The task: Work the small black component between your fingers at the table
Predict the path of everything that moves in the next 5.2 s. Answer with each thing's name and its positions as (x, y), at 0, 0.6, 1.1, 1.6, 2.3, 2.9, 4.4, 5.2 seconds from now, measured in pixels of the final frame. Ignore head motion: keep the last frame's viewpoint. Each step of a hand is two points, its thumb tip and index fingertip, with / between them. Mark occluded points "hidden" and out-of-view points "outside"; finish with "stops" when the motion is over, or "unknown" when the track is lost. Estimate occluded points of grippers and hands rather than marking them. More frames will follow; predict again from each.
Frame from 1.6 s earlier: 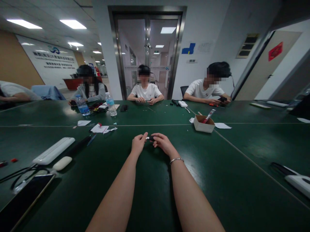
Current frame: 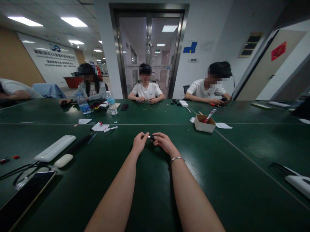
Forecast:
small black component: (152, 138) (151, 138) (154, 137) (160, 133) (153, 138) stops
left hand: (148, 134)/(147, 139) (148, 134)/(148, 136) (151, 137)/(151, 136) (142, 131)/(145, 139) (149, 135)/(149, 139) (150, 136)/(150, 136) (149, 137)/(150, 134) (149, 135)/(148, 139)
right hand: (154, 138)/(153, 135) (153, 138)/(153, 135) (156, 135)/(156, 135) (160, 132)/(160, 130) (154, 135)/(153, 134) stops

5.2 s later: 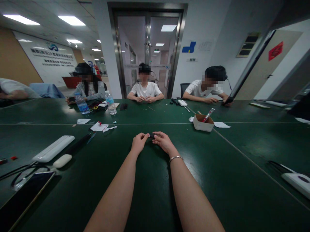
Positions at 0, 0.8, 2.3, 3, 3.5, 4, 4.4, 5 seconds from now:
left hand: (148, 134)/(147, 139) (147, 132)/(146, 141) (149, 136)/(149, 133) stops

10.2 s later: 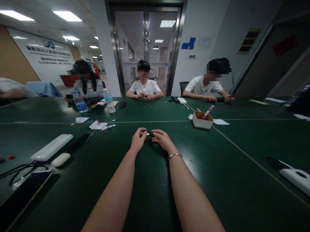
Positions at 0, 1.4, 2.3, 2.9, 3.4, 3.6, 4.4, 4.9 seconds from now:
left hand: (146, 132)/(147, 130) (147, 132)/(148, 133) (145, 130)/(145, 134) (147, 131)/(146, 136) (145, 130)/(144, 140) (144, 130)/(143, 140) (146, 132)/(147, 137) (147, 132)/(147, 131)

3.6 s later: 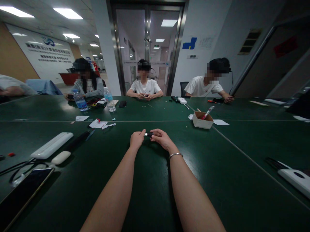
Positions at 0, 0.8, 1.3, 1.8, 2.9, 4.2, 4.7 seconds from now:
left hand: (145, 129)/(144, 139) (147, 131)/(147, 136) (147, 132)/(147, 130) (146, 130)/(147, 130) (148, 133)/(148, 131) (148, 132)/(149, 132) (148, 133)/(147, 130)
right hand: (151, 137)/(151, 132) (152, 132)/(152, 133) stops

